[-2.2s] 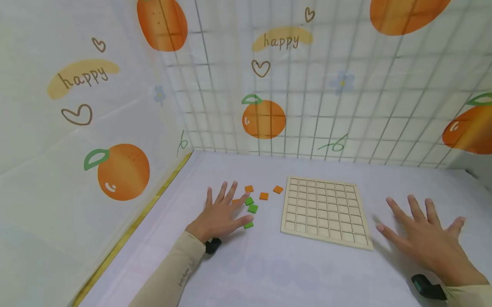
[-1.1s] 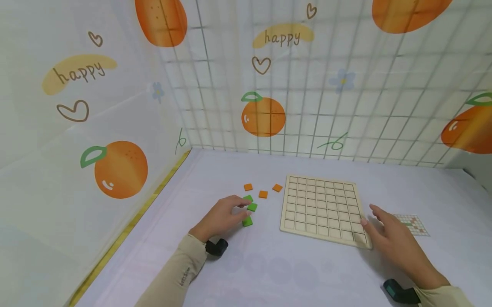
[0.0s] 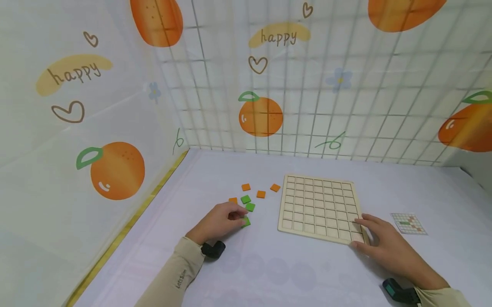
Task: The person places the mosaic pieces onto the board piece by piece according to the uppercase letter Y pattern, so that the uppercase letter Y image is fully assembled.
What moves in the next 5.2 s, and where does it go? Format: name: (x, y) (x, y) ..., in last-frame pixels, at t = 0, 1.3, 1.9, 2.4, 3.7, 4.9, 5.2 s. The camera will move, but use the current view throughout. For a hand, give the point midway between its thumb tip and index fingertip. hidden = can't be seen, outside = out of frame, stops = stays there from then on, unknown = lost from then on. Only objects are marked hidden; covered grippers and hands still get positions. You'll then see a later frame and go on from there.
green square mosaic tile: (246, 222) (245, 221) (246, 220) (245, 219) (247, 216) (273, 207) (278, 202)
left hand: (245, 218) (245, 221) (245, 221) (244, 220) (246, 216) (276, 209) (281, 203)

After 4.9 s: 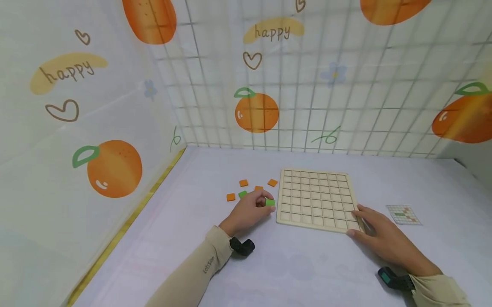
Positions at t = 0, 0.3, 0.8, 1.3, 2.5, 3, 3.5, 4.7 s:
green square mosaic tile: (270, 202) (274, 197) (286, 192) (291, 192) (311, 202) (315, 206) stops
left hand: (272, 204) (277, 198) (287, 193) (293, 193) (310, 203) (314, 205) stops

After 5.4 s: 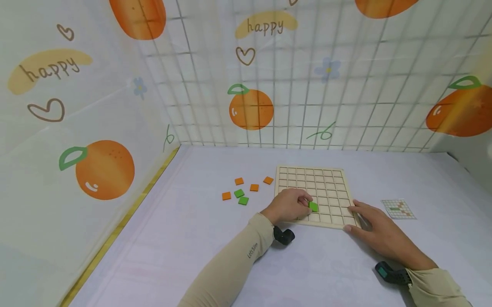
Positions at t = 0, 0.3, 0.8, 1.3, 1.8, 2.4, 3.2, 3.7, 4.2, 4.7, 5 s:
left hand: (309, 206) (309, 207) (309, 207) (306, 203) (278, 196) (254, 190) (240, 192) (243, 198) stops

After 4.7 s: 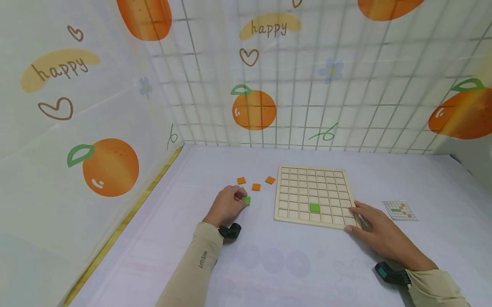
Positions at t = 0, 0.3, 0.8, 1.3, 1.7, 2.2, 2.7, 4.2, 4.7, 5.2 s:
green square mosaic tile: (246, 200) (247, 201) (251, 198) (252, 198) (255, 197) (258, 195) (258, 194) (293, 189) (298, 191) (306, 193)
left hand: (245, 199) (247, 199) (249, 195) (251, 193) (253, 194) (256, 195) (257, 194) (291, 188) (298, 191) (305, 192)

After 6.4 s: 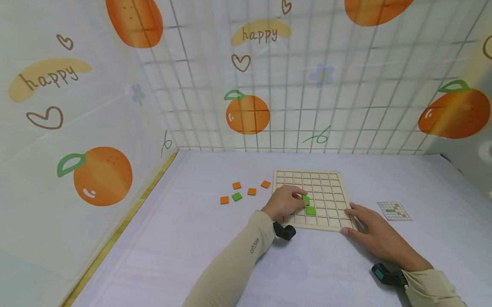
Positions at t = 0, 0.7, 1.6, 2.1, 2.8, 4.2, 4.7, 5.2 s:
left hand: (305, 199) (304, 199) (303, 199) (303, 200) (305, 200) (282, 190) (252, 186) (237, 184)

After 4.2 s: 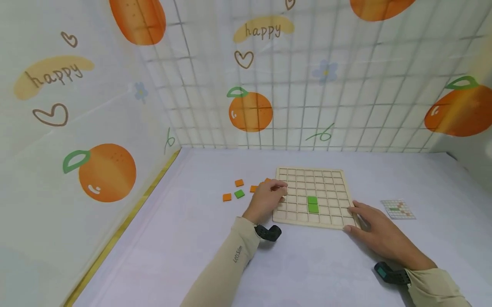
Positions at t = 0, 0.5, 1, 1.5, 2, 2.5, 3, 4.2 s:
left hand: (285, 188) (255, 183) (239, 182) (238, 183) (239, 187) stops

